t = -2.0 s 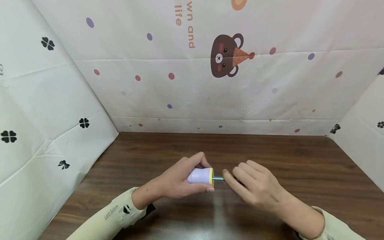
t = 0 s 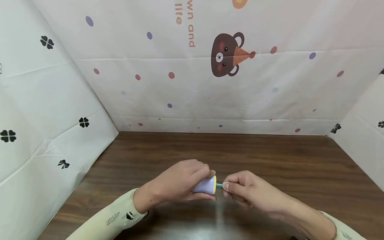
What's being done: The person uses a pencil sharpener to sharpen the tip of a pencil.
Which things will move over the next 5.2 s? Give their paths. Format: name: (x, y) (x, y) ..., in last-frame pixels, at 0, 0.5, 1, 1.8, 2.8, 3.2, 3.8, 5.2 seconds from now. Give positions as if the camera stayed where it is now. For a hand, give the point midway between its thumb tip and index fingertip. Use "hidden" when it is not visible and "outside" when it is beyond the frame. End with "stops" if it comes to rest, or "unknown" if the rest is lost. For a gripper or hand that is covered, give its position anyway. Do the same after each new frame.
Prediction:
right hand: (228, 195) (231, 178) (224, 193) (232, 181) (224, 194) (231, 183) (232, 199) (229, 200)

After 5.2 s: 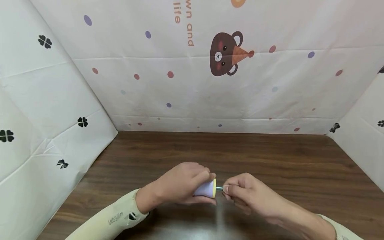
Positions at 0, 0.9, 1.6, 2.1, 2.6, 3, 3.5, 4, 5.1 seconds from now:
purple pencil sharpener with yellow top: (205, 189) (202, 181) (206, 190) (203, 181) (206, 184) (207, 188) (204, 181) (208, 187) (205, 182)
right hand: (228, 199) (231, 181) (228, 197) (228, 184) (225, 192) (228, 196) (231, 182) (229, 196) (230, 187)

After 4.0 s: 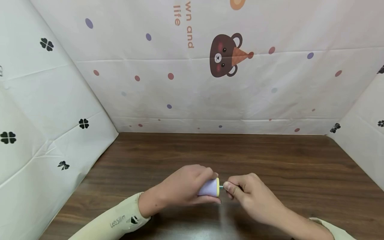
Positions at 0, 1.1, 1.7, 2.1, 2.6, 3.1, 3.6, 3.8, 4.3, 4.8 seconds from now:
purple pencil sharpener with yellow top: (208, 187) (206, 183) (208, 188) (204, 181) (207, 185) (206, 183) (206, 182) (208, 188) (211, 195) (206, 181)
right hand: (229, 196) (230, 188) (225, 196) (228, 184) (223, 193) (222, 191) (228, 186) (231, 191) (225, 202) (224, 184)

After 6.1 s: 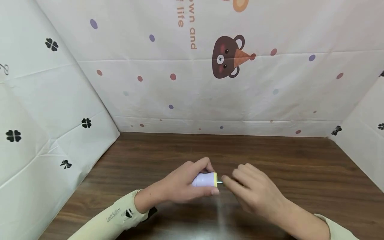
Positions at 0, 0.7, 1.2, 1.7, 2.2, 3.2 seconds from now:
purple pencil sharpener with yellow top: (205, 180) (210, 184) (208, 183) (192, 164) (197, 161) (207, 154)
teal pencil: (225, 183) (229, 186) (228, 185) (232, 177) (240, 167) (246, 165)
left hand: (217, 189) (219, 190) (218, 188) (200, 166) (201, 162) (209, 155)
right hand: (225, 185) (228, 192) (229, 193) (239, 183) (245, 174) (248, 164)

